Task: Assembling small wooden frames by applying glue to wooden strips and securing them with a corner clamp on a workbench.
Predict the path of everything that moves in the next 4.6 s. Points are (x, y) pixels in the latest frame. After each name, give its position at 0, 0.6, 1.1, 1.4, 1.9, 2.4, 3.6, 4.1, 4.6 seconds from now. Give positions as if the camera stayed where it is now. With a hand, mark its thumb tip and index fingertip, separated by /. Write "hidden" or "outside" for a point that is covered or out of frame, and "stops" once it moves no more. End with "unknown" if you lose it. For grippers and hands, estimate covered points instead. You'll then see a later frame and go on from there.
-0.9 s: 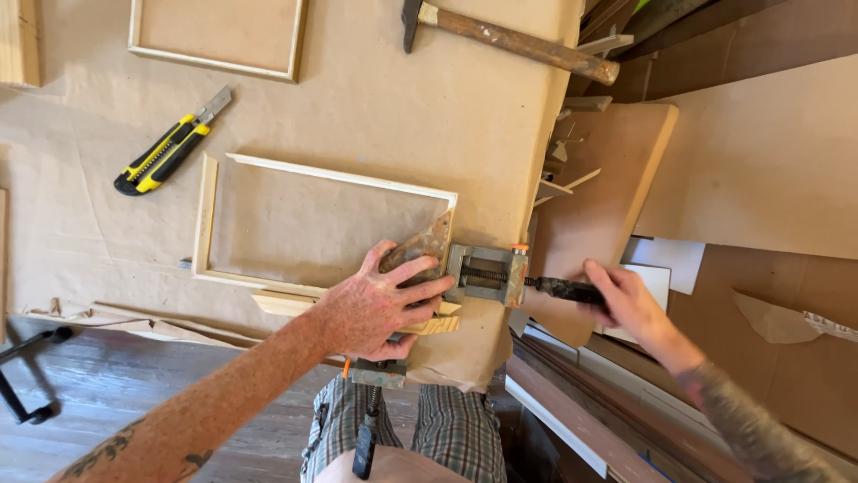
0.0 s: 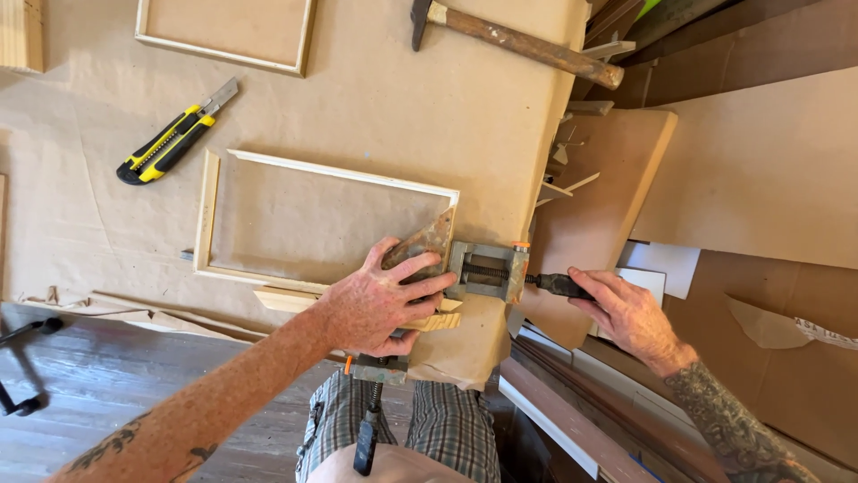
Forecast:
short mitered wooden strip: (357, 310) (357, 310) (357, 310) (357, 310) (357, 310) (357, 310) (353, 317) (334, 315) (332, 312)
L-shaped wooden frame half: (261, 279) (261, 279) (261, 279) (261, 279) (261, 279) (261, 279) (241, 286) (228, 287) (225, 282)
left hand: (414, 330)/(430, 299) (417, 330)/(433, 298) (417, 329)/(432, 297) (413, 331)/(427, 298) (418, 337)/(431, 295) (415, 335)/(432, 297) (310, 299)/(328, 289) (304, 296)/(323, 292) (307, 293)/(326, 283)
right hand: (576, 300)/(570, 274) (551, 293)/(558, 275) (538, 285)/(563, 279) (544, 282)/(559, 283) (435, 414)/(387, 425) (371, 402)/(356, 437) (387, 344)/(423, 323) (390, 343)/(407, 320) (395, 343)/(409, 322)

